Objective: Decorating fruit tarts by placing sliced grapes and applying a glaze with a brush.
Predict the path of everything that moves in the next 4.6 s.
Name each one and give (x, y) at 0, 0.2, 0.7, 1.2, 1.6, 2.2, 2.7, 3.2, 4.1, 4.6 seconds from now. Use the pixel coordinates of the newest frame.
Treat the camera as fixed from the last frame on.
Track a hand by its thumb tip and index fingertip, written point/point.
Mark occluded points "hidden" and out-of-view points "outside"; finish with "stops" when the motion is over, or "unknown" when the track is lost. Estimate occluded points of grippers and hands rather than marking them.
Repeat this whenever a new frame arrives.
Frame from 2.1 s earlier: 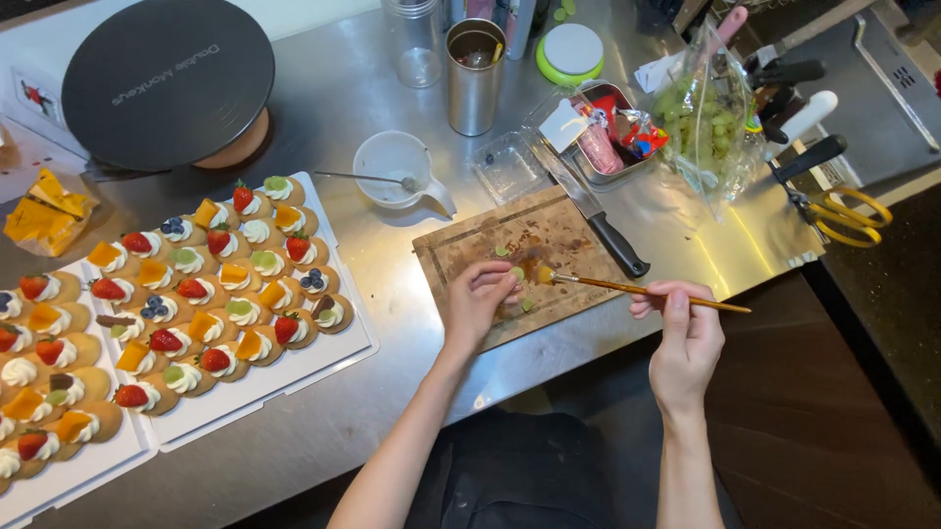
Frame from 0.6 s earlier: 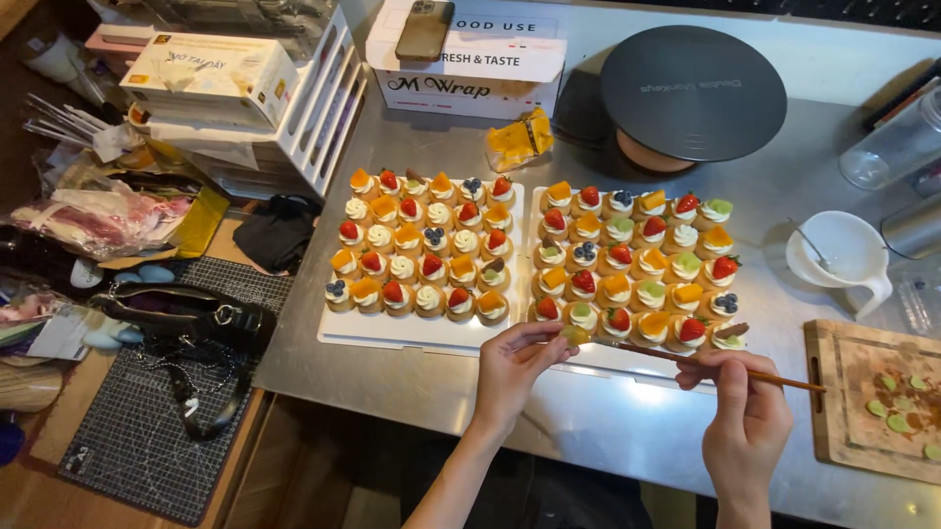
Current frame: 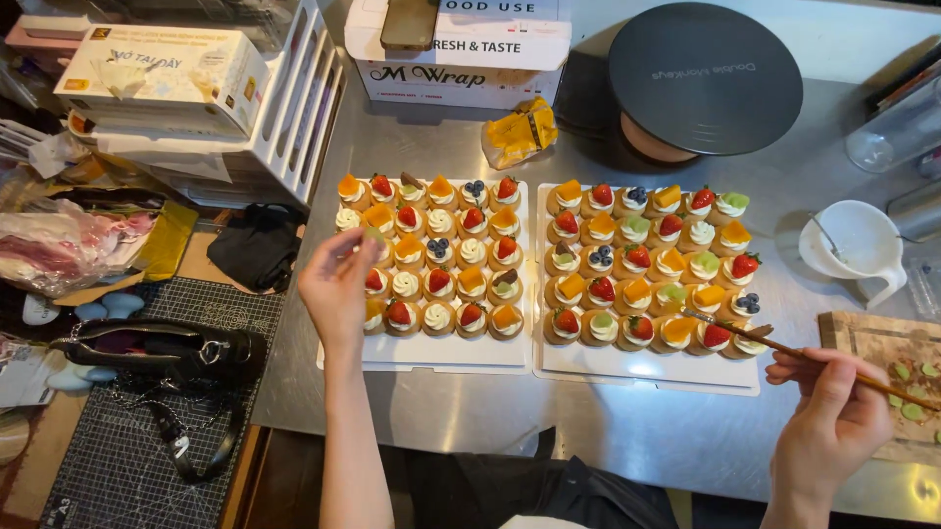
thin wooden-handled glaze brush: (816, 361) (795, 344) (805, 355) (796, 350) outside outside outside outside (757, 393) (772, 420)
green grape slice: (372, 235) (438, 227) (466, 237) stops
green grape slice: hidden hidden hidden hidden hidden hidden (924, 400) (852, 363) (467, 237) hidden
left hand: (371, 244)/(361, 229) (434, 235)/(428, 220) (468, 236)/(465, 226) (455, 242)/(456, 231) (544, 237)/(541, 218) (894, 417)/(890, 400) (923, 401)/(913, 393) (846, 366)/(838, 352) (472, 241)/(467, 231) (475, 237)/(474, 231)
right hand: (842, 366)/(808, 369) (825, 349)/(793, 354) (837, 363)/(802, 365) (830, 357)/(797, 357) outside outside outside outside (781, 395)/(757, 389) (808, 432)/(781, 425)

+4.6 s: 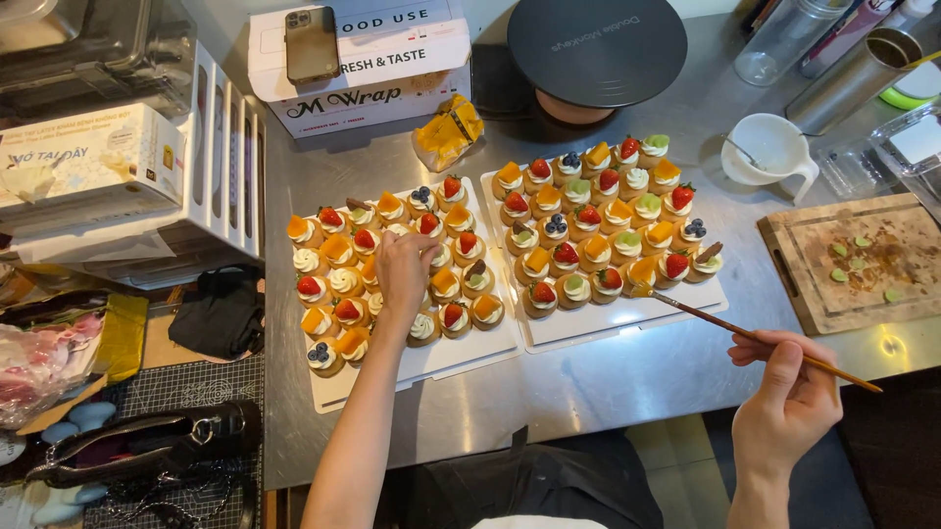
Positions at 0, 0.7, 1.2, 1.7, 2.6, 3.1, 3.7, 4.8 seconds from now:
thin wooden-handled glaze brush: (757, 339) (902, 270) (806, 164) outside outside (916, 202) (704, 219) (835, 271)
green grape slice: hidden hidden hidden hidden (892, 248) (714, 268) (406, 245) (395, 233)
left hand: (436, 247)/(434, 241) (428, 286)/(420, 262) (759, 314)/(748, 291) (849, 270)/(840, 258) (883, 256)/(874, 234) (712, 283)/(704, 260) (406, 250)/(407, 234) (382, 203)/(370, 179)
right hand: (791, 340)/(766, 342) outside/(918, 272) (824, 152)/(815, 160) outside outside (938, 190)/(908, 203) (721, 213)/(702, 222) (884, 278)/(860, 287)

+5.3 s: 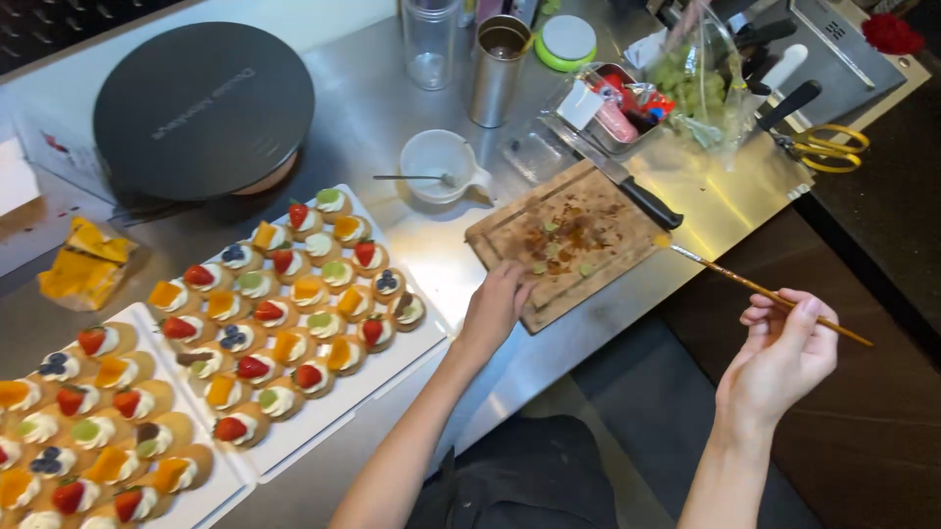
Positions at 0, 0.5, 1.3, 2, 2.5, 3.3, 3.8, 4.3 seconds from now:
thin wooden-handled glaze brush: (765, 292) (690, 227) outside outside outside (380, 443) (501, 159) (526, 141)
green grape slice: hidden (541, 270) (204, 473) hidden hidden hidden hidden hidden
left hand: (531, 283)/(529, 268) (543, 279)/(536, 269) (209, 498)/(206, 464) outside outside outside (364, 400)/(361, 353) unknown
right hand: (820, 301)/(785, 301) (723, 225)/(702, 231) (208, 402)/(218, 407) (314, 436)/(321, 440) (376, 425)/(372, 427) (487, 374)/(477, 367) (496, 163)/(503, 155) (746, 155)/(734, 147)

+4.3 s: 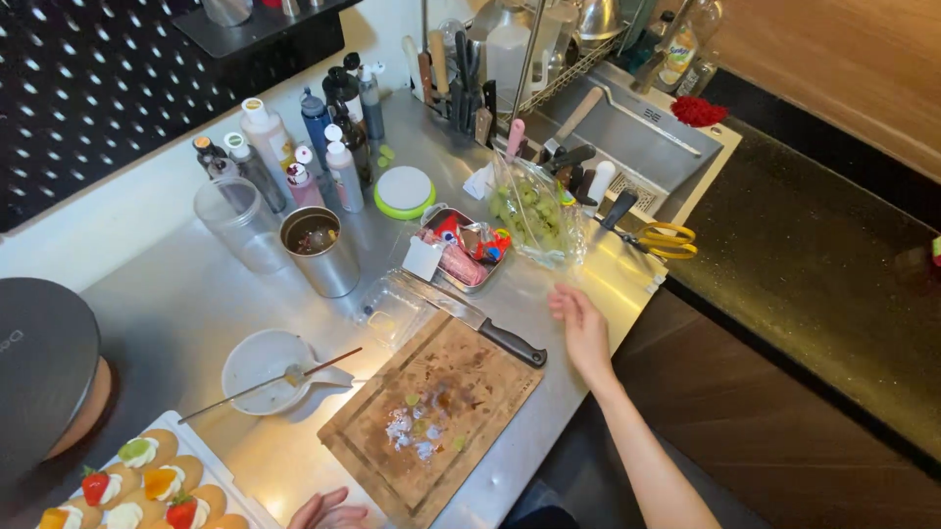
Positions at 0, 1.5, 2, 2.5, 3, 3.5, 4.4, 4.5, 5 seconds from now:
black-handled kitchen knife: (473, 319) (473, 319) (445, 341) (495, 383) (498, 397) (507, 392) (500, 407) (502, 406) (459, 415)
clear plastic bag of green grapes: (537, 210) (525, 227) (512, 227) stops
green grape: hidden hidden hidden (447, 403) (438, 414) (444, 411) (445, 423) (444, 424) (387, 465)
right hand: (561, 298)/(551, 288) (568, 237)/(564, 229) (487, 376)/(474, 330) (542, 378)/(541, 377) (526, 395)/(531, 389) (542, 389)/(550, 385) (538, 401)/(546, 391) (542, 401)/(548, 388) (502, 416)/(502, 389)

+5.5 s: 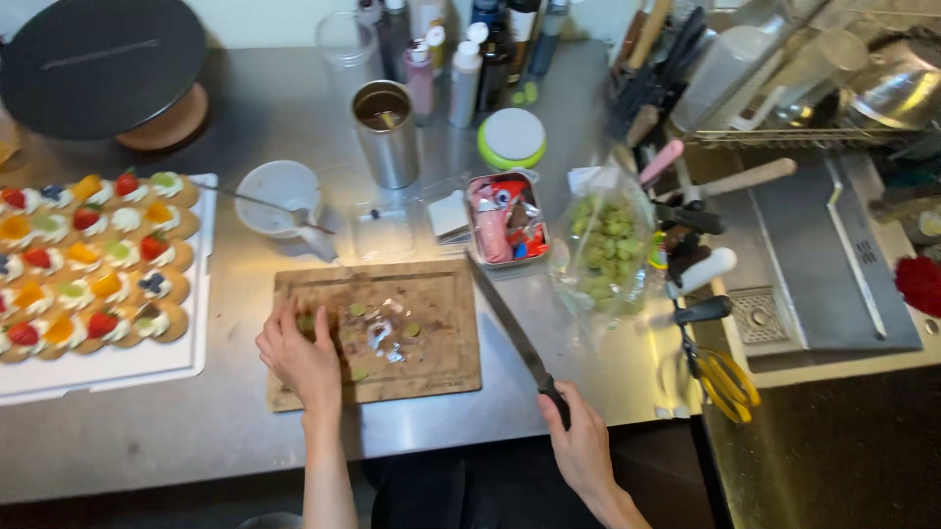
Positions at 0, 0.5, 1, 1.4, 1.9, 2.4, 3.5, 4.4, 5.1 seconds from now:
black-handled kitchen knife: (525, 350) (675, 302) (703, 277) (705, 285) (698, 300) (688, 305) (446, 384) (453, 395) (462, 405)
clear plastic bag of green grapes: (606, 247) (608, 256) (609, 253) (590, 260) (595, 263) (592, 258) (605, 246) stops
left hand: (337, 311)/(322, 301) (587, 283)/(580, 268) (636, 276)/(649, 259) (601, 262)/(617, 255) (604, 262)/(631, 245) (619, 256)/(627, 244) (388, 379)/(380, 364) stops
right hand: (539, 401)/(551, 388) (678, 354)/(654, 357) (696, 323)/(669, 325) (700, 340)/(671, 339) (694, 353)/(666, 355) (685, 357)/(653, 359) (480, 409)/(490, 419) (481, 416)/(497, 417) (496, 425)/(511, 423)

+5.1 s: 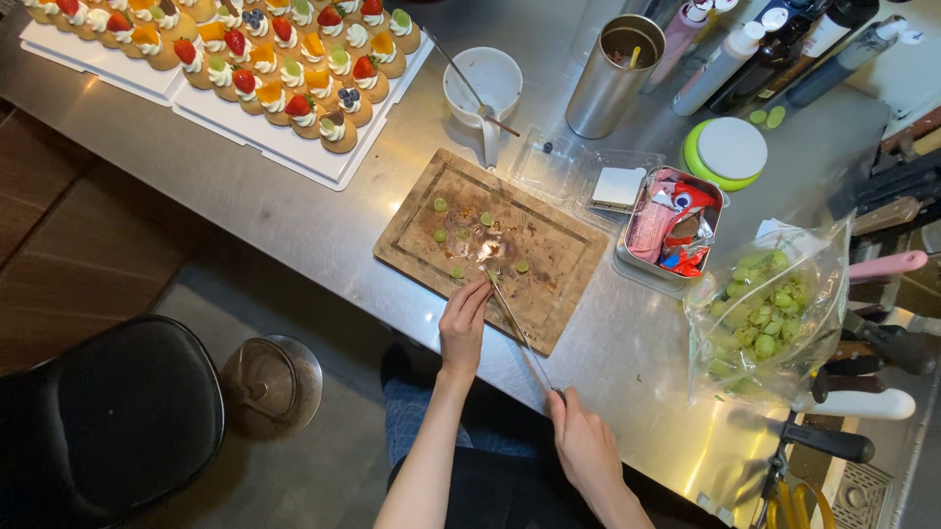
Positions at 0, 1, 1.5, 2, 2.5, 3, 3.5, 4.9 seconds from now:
thin wooden-handled glaze brush: (498, 123) (498, 123) (501, 137) (487, 104) (444, 9) outside outside outside
black-handled kitchen knife: (532, 360) (564, 267) (570, 278) (570, 278) (570, 278) (570, 278) hidden hidden
green grape slice: hidden (405, 230) (378, 214) (321, 190) (289, 94) (138, 1) outside outside
left hand: (485, 298)/(486, 284) (402, 238)/(396, 224) (360, 218)/(376, 208) (304, 193)/(319, 183) (270, 98)/(286, 90) (118, 3)/outside outside outside
right hand: (554, 397)/(564, 404) (569, 303)/(594, 296) (505, 145)/(522, 141) (491, 91)/(496, 103) outside/(474, 6) outside outside (113, 6)/(130, 29)

